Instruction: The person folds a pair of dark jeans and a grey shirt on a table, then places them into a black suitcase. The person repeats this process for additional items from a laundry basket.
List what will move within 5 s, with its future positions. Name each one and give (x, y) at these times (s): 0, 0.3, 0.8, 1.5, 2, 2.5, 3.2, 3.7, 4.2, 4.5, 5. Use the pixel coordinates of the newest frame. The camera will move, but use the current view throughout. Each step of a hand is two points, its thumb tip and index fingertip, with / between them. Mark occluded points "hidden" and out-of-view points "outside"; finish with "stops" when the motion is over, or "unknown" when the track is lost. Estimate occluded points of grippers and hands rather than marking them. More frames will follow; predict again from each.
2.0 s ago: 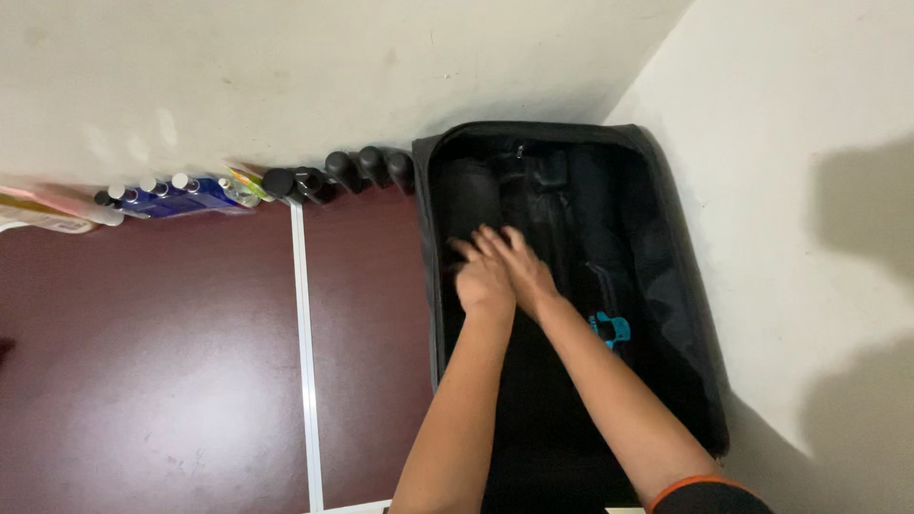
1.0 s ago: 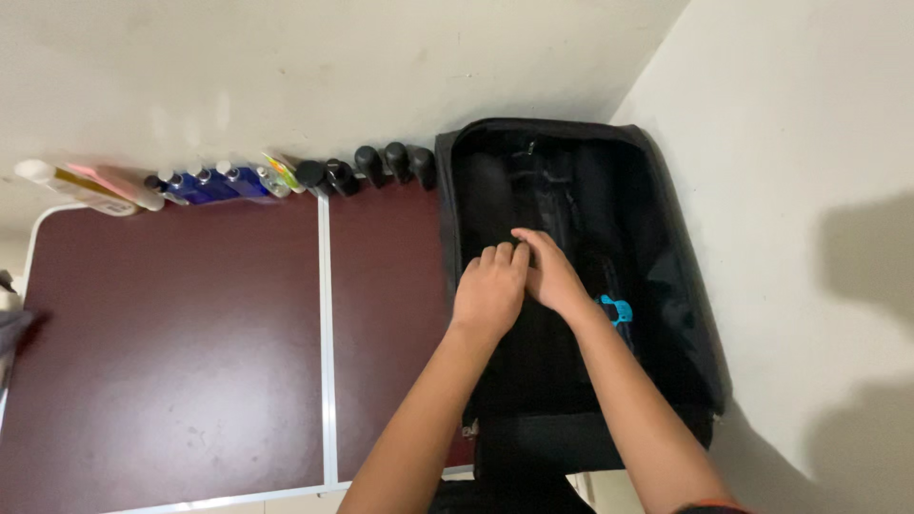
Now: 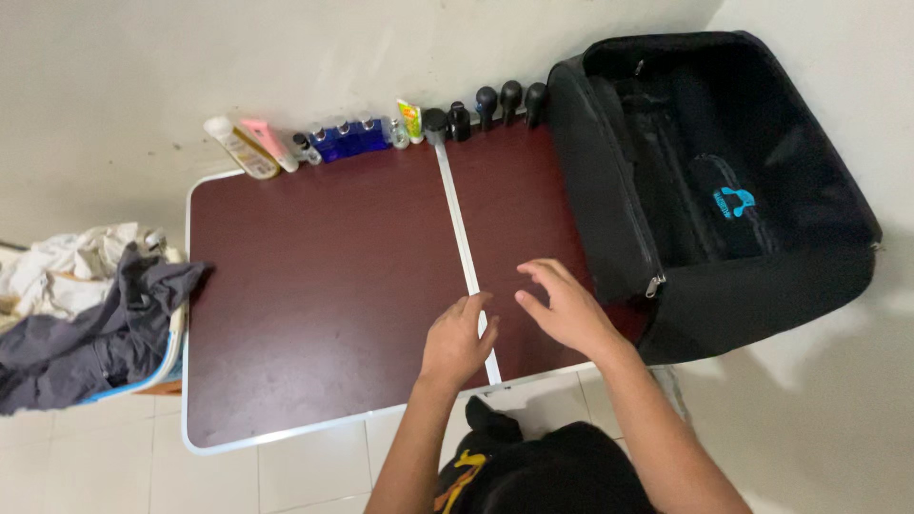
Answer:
grey polo shirt: (97, 337) (97, 337) (97, 337) (97, 337) (97, 337) (97, 337) (154, 345) (134, 328) (180, 307) (204, 313) (275, 364)
left hand: (496, 319)/(486, 296) (481, 377)/(476, 353) (454, 461)/(448, 434) (191, 472)/(190, 446) (154, 415)/(143, 401) (144, 382)/(137, 356) (138, 350)/(135, 345) (121, 318)/(108, 300) (145, 339)/(122, 295) (150, 340)/(142, 305) (221, 350)/(230, 345)
right hand: (519, 296)/(520, 268) (493, 365)/(492, 338) (456, 447)/(457, 414) (214, 443)/(229, 414) (137, 402)/(156, 379) (180, 359)/(156, 321) (163, 339)/(164, 324) (161, 326)/(153, 301) (185, 304)/(170, 284) (212, 306)/(206, 287) (303, 346)/(303, 332)

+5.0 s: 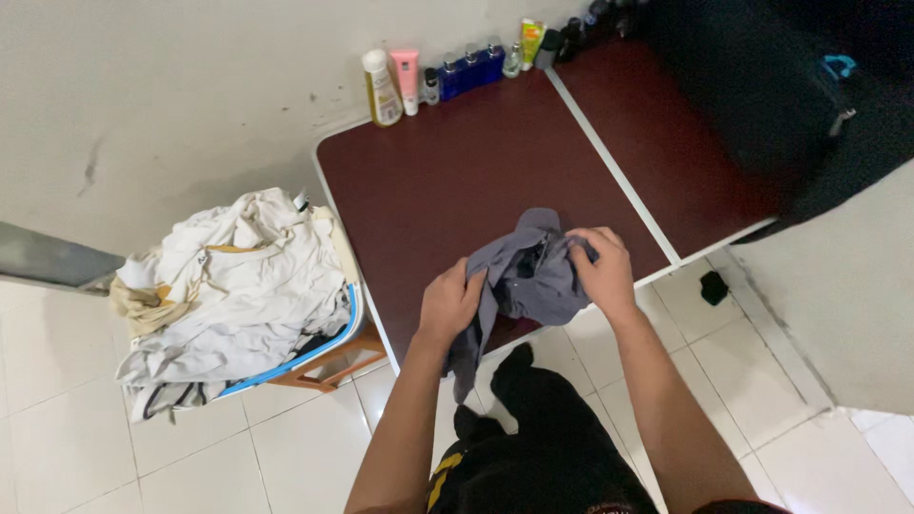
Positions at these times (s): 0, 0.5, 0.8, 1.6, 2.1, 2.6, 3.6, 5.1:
grey polo shirt: (521, 283) (610, 220) (610, 177) (566, 202) (565, 205) (567, 205) (558, 153) (551, 165)
left hand: (483, 271)/(472, 272) (538, 208)/(529, 201) (547, 206)/(539, 193) (515, 228)/(499, 215) (464, 254)/(447, 242) (527, 191)/(519, 169) (463, 181)/(432, 181) (499, 263)/(489, 241)
right hand: (573, 248)/(569, 235) (693, 184)/(686, 173) (688, 148)/(685, 127) (618, 189)/(613, 190) (644, 181)/(646, 172) (611, 167)/(616, 145) (616, 166)/(623, 154) (593, 257)/(591, 242)

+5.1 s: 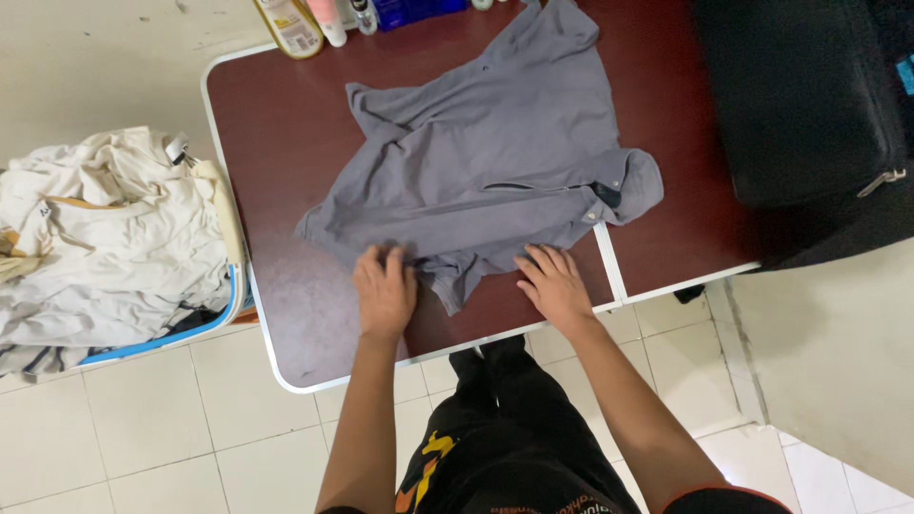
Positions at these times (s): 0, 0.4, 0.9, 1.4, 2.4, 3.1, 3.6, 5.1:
grey polo shirt: (478, 164) (473, 181) (490, 193) (505, 203) (489, 211) (478, 229) (463, 213) (444, 192)
left hand: (408, 273)/(397, 247) (386, 271)/(380, 260) (386, 285)/(385, 263) (351, 293)/(338, 273) (332, 234)/(320, 223) (376, 159)/(365, 136) (319, 125)/(298, 91) (314, 181)/(280, 156)
right hand: (525, 280)/(526, 262) (573, 271)/(580, 260) (600, 271)/(615, 258) (639, 260)/(645, 258) (545, 168)/(559, 154) (488, 114)/(472, 96) (494, 104)/(491, 83) (486, 162)/(496, 138)

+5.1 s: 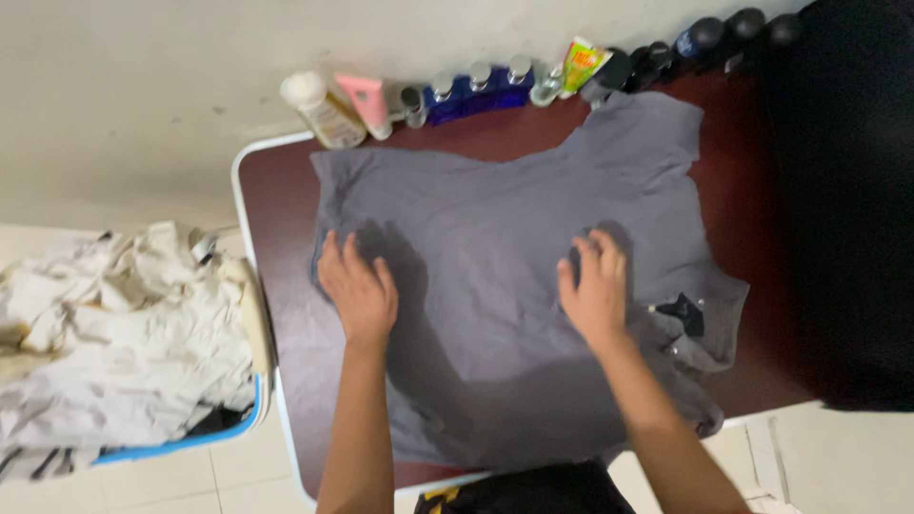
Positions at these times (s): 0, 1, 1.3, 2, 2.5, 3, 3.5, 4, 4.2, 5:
grey polo shirt: (517, 293) (517, 296) (519, 301) (509, 303) (520, 280) (524, 283) (526, 293) (539, 292) (539, 299) (542, 275)
left hand: (380, 261)/(349, 236) (353, 386)/(340, 378) (356, 347)/(332, 338) (398, 360)/(371, 331) (471, 376)/(444, 333) (560, 458)/(559, 415) (533, 443)/(530, 418) (465, 451)/(459, 423) (457, 453)/(455, 439) (381, 380)/(388, 362)
right hand: (563, 265)/(577, 240) (523, 332)/(534, 293) (509, 326)/(524, 289) (583, 349)/(610, 325) (676, 405)/(675, 401) (707, 408)/(719, 400) (731, 425)/(734, 419) (717, 448)/(718, 429) (735, 448)/(735, 426) (738, 331)/(730, 301)

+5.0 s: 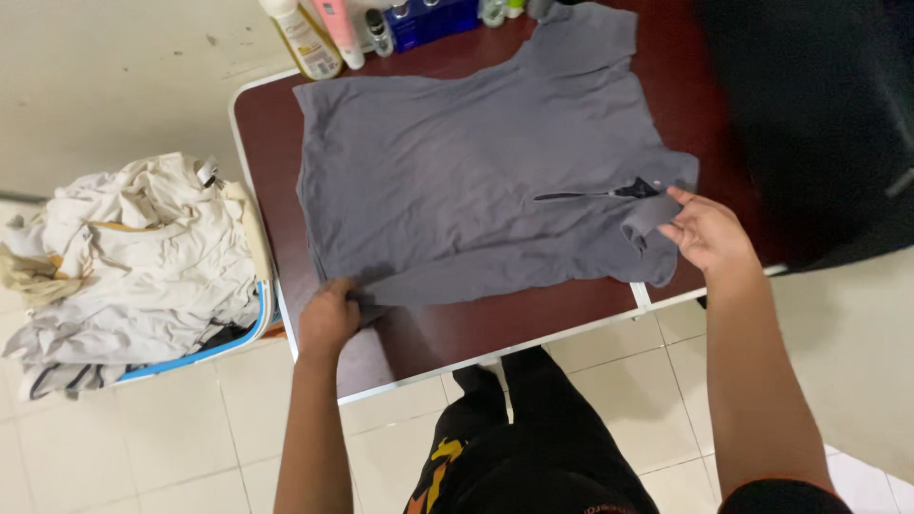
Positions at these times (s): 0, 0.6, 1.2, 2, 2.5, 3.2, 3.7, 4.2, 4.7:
grey polo shirt: (486, 183) (487, 174) (487, 175) (481, 178) (484, 171) (474, 171) (476, 164) (482, 170) (491, 193)
left hand: (349, 298)/(354, 283) (368, 247)/(360, 239) (466, 246)/(459, 232) (457, 238)/(454, 215) (486, 223)/(477, 202) (551, 174)/(540, 169) (547, 166)/(531, 143) (434, 262)/(401, 232) (428, 272)/(378, 249)
right hand: (676, 213)/(667, 190) (643, 172)/(653, 170) (624, 184)/(622, 145) (617, 206)/(601, 198) (578, 170)/(595, 143) (622, 139)/(633, 135) (625, 147)/(639, 128) (610, 248)/(620, 218) (627, 238)/(643, 227)

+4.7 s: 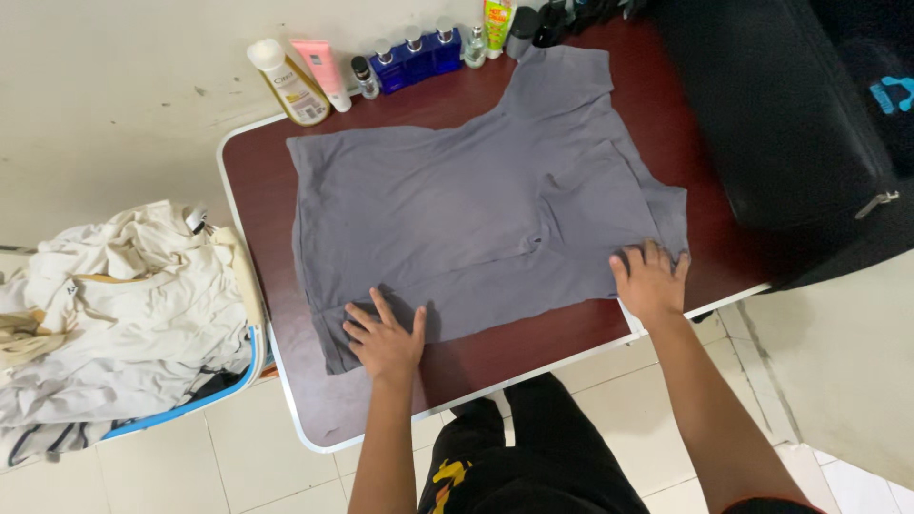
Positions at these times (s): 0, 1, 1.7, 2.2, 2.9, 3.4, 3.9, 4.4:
grey polo shirt: (478, 226) (476, 236) (486, 231) (488, 238) (489, 267) stops
left hand: (421, 310)/(369, 290) (442, 145)/(426, 142) (398, 182)/(393, 165) (366, 193)/(364, 185) (332, 265)/(321, 244) (344, 277)/(342, 269) (347, 284)/(350, 278) (387, 239)/(385, 217)
right hand: (616, 261)/(631, 247) (566, 82)/(572, 50) (595, 67)/(593, 52) (606, 100)/(609, 87) (632, 265)/(619, 256) (593, 255)/(595, 229) (585, 271)/(586, 259) (593, 161)/(609, 150)

